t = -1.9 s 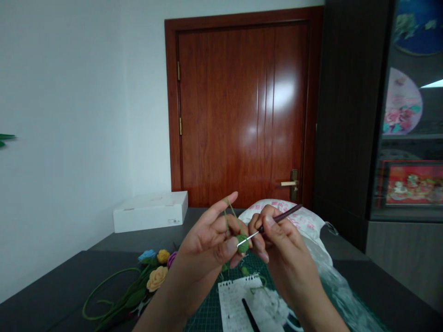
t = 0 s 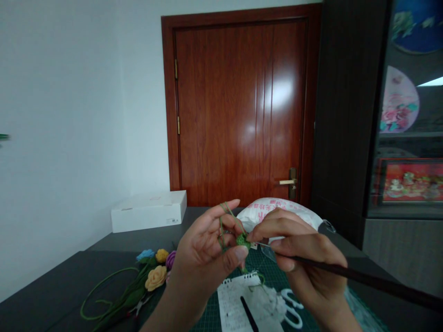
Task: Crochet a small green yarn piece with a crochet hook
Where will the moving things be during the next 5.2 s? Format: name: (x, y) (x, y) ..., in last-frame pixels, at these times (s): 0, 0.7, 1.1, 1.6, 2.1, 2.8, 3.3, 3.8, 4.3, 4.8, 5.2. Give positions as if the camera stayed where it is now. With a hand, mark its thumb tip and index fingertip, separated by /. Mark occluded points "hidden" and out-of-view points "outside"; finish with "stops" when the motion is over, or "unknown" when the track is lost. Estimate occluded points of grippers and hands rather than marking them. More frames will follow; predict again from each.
crochet hook with dark red handle: (325, 267) (307, 280) (304, 277) (294, 286) (284, 284) (284, 217) (277, 288) (288, 223) (277, 218) (280, 217) (260, 222)
left hand: (251, 249)/(237, 203) (250, 249)/(229, 203) (245, 244)/(222, 204) (254, 255)/(232, 204) (244, 236)/(222, 195) (242, 236)/(234, 202) (251, 244)/(244, 209) (245, 242)/(249, 212) (249, 244)/(247, 213) (242, 239)/(253, 211) (242, 237)/(257, 223)
right hand: (275, 266)/(272, 254) (281, 272)/(280, 261) (273, 263)/(284, 266) (260, 264)/(261, 265) (258, 251)/(251, 254) (272, 210)/(270, 229) (259, 248)/(255, 254) (286, 218)/(280, 232) (277, 213)/(272, 224) (280, 212)/(272, 222) (263, 212)/(257, 228)

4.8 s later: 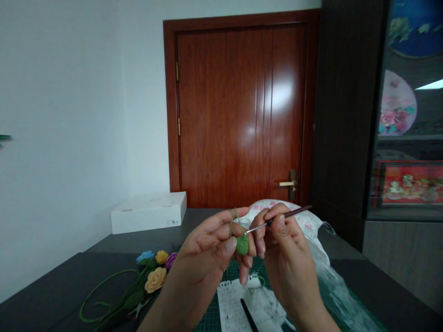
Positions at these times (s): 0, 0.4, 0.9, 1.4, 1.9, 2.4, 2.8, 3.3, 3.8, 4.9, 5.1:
crochet hook with dark red handle: (278, 219) (259, 224) (260, 221) (272, 227) (279, 220) (308, 243) (291, 284) (296, 286) (293, 282) (266, 278) (279, 275)
small green crocheted piece: (242, 244) (240, 241) (241, 239) (237, 238) (239, 239) (238, 239) (239, 240) (242, 242) (244, 238) (247, 237) (245, 234)
left hand: (241, 239)/(252, 212) (242, 238)/(255, 224) (242, 235)/(239, 204) (243, 242)/(234, 204) (248, 247)/(237, 209) (248, 245)/(236, 211) (250, 246)/(235, 212) (244, 241)/(238, 212) (245, 243)/(235, 207) (247, 238)/(232, 206) (247, 241)/(231, 205)
right hand: (278, 214)/(270, 223) (262, 214)/(256, 229) (254, 210)/(255, 231) (250, 229)/(256, 228) (267, 222)/(266, 225) (268, 242)/(268, 240) (261, 253)/(248, 241) (261, 257)/(251, 250) (266, 262)/(268, 269) (255, 247)/(249, 254) (256, 249)/(256, 258)

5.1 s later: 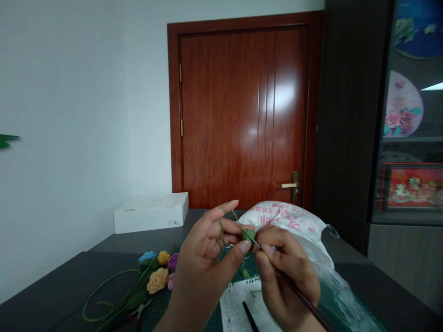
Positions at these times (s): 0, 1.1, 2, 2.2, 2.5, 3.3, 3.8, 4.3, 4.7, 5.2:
crochet hook with dark red handle: (284, 279) (297, 225) (291, 237) (285, 225) (273, 224) (282, 223) (292, 231) (286, 219) (314, 236) (315, 284)
small green crocheted piece: (248, 236) (238, 240) (248, 248) (247, 252) (243, 244) (247, 244) (248, 246) (249, 246) (249, 246) (252, 249)
left hand: (251, 243)/(235, 207) (243, 244)/(240, 212) (250, 247)/(255, 216) (245, 247)/(255, 221) (247, 247)/(253, 224) (254, 249)/(246, 218) (253, 249)/(246, 216) (251, 248)/(250, 223) stops
right hand: (260, 251)/(261, 260) (273, 225)/(269, 233) (274, 237)/(273, 238) (283, 222)/(278, 230) (270, 217)/(269, 238) (267, 226)/(265, 230) (271, 229)/(268, 232) (285, 222)/(277, 226) (288, 240)/(285, 237) (286, 270)/(277, 271)

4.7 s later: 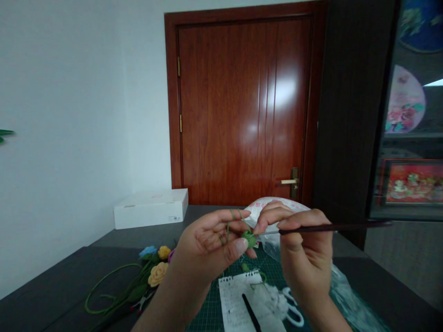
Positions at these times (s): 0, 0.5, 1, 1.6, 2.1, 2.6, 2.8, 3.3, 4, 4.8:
crochet hook with dark red handle: (315, 229) (315, 276) (301, 285) (290, 238) (285, 221) (319, 235) (316, 234) (304, 227) (316, 241) (294, 280)
right hand: (289, 234)/(286, 231) (286, 263)/(277, 263) (281, 273)/(262, 245) (281, 229)/(280, 244) (285, 211)/(278, 232) (295, 230)/(289, 239) (294, 229)/(288, 240) (289, 221)/(286, 235) (290, 238)/(289, 244) (270, 267)/(270, 276)

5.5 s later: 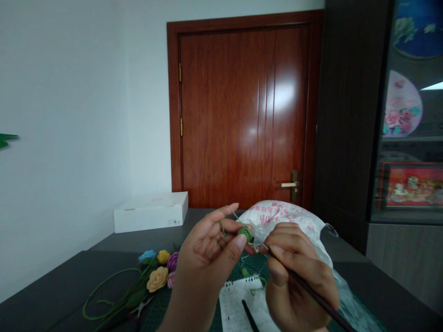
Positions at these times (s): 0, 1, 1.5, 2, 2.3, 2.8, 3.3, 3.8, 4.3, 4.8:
crochet hook with dark red handle: (296, 279) (269, 223) (274, 287) (296, 230) (273, 223) (280, 224) (280, 221) (282, 221) (279, 218) (295, 221)
left hand: (249, 236)/(237, 208) (244, 234)/(254, 226) (253, 238)/(253, 219) (244, 238)/(247, 226) (247, 237)/(249, 227) (259, 247)/(244, 217) (246, 234)/(248, 207) (252, 250)/(242, 210) (251, 249)/(244, 214) (253, 247)/(243, 214)
right hand: (275, 260)/(275, 256) (266, 215)/(263, 232) (262, 242)/(259, 254) (289, 224)/(283, 235) (268, 216)/(264, 231) (267, 222)/(264, 227) (270, 220)/(266, 225) (273, 220)/(269, 225) (277, 215)/(271, 220) (285, 221)/(278, 226)

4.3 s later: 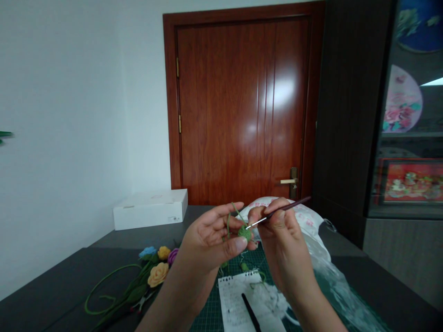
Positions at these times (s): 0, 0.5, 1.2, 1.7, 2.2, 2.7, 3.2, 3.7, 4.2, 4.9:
crochet hook with dark red handle: (278, 212) (295, 215) (321, 274) (293, 281) (271, 282) (327, 259) (290, 224) (302, 237) (271, 216) (280, 216)
left hand: (251, 243)/(243, 209) (253, 241)/(242, 209) (251, 245)/(239, 212) (254, 246)/(236, 205) (254, 240)/(234, 201) (247, 232)/(232, 197) (248, 233)/(236, 198) (249, 238)/(246, 205) (252, 239)/(247, 210) (254, 239)/(238, 202)
right hand: (277, 210)/(270, 215) (285, 215)/(278, 220) (276, 260)/(269, 253) (265, 259)/(264, 261) (261, 249)/(255, 254) (282, 239)/(278, 241) (266, 217)/(273, 228) (280, 232)/(279, 235) (274, 205)/(268, 229) (277, 209)/(273, 222)

